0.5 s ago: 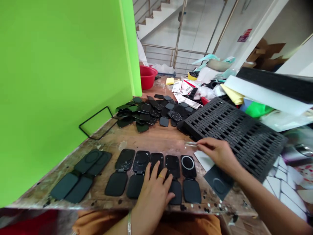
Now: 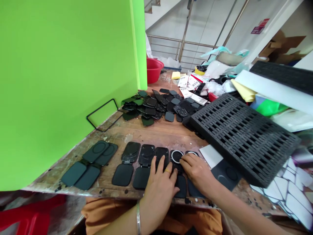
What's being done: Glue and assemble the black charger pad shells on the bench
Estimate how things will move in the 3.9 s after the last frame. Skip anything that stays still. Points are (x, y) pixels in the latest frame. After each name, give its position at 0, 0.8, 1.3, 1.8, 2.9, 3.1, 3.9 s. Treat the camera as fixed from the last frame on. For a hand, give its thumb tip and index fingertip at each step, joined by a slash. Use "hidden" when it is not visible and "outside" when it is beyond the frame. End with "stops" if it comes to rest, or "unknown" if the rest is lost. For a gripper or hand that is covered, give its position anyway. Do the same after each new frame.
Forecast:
empty black slotted foam tray: (242, 136) (242, 136) (242, 136) (242, 136) (242, 136) (242, 136) (233, 129)
left hand: (181, 188)/(178, 170) (176, 180)/(179, 165) (176, 180)/(178, 165) (167, 179)/(170, 165) (162, 188)/(160, 171) (162, 182)/(161, 167) (180, 157)/(185, 145)
right hand: (182, 165)/(180, 164) (233, 97)/(230, 97) (227, 96)/(230, 97) unknown

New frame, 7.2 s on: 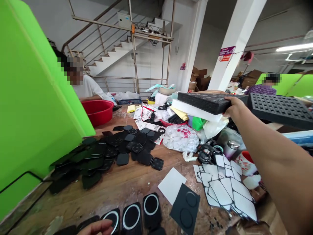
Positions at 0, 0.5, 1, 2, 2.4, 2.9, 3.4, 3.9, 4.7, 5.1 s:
black foam tray filled with rings: hidden (216, 89) (180, 120) (189, 136) (192, 136) stops
silver magnet ring: hidden hidden hidden hidden hidden (179, 164) (104, 227) outside outside outside

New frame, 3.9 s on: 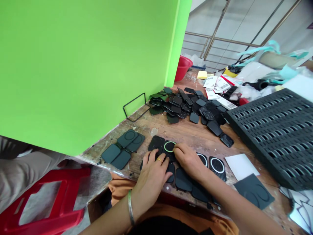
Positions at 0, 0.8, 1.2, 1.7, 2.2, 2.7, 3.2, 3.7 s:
silver magnet ring: hidden hidden (274, 133) (175, 139) (155, 143) (158, 142) (163, 140) (163, 140)
left hand: (171, 172)/(170, 159) (166, 157)/(166, 149) (156, 154)/(155, 145) (153, 162)/(154, 151) (153, 163)/(155, 153) (154, 158)/(157, 150) (167, 160)/(167, 146) (210, 179)/(211, 174)
right hand: (176, 153)/(173, 154) (279, 132)/(273, 132) (276, 132)/(273, 134) (183, 141)/(180, 142) (162, 150)/(159, 152) (161, 151)/(160, 152) (245, 174)/(248, 173) (281, 187)/(282, 192)

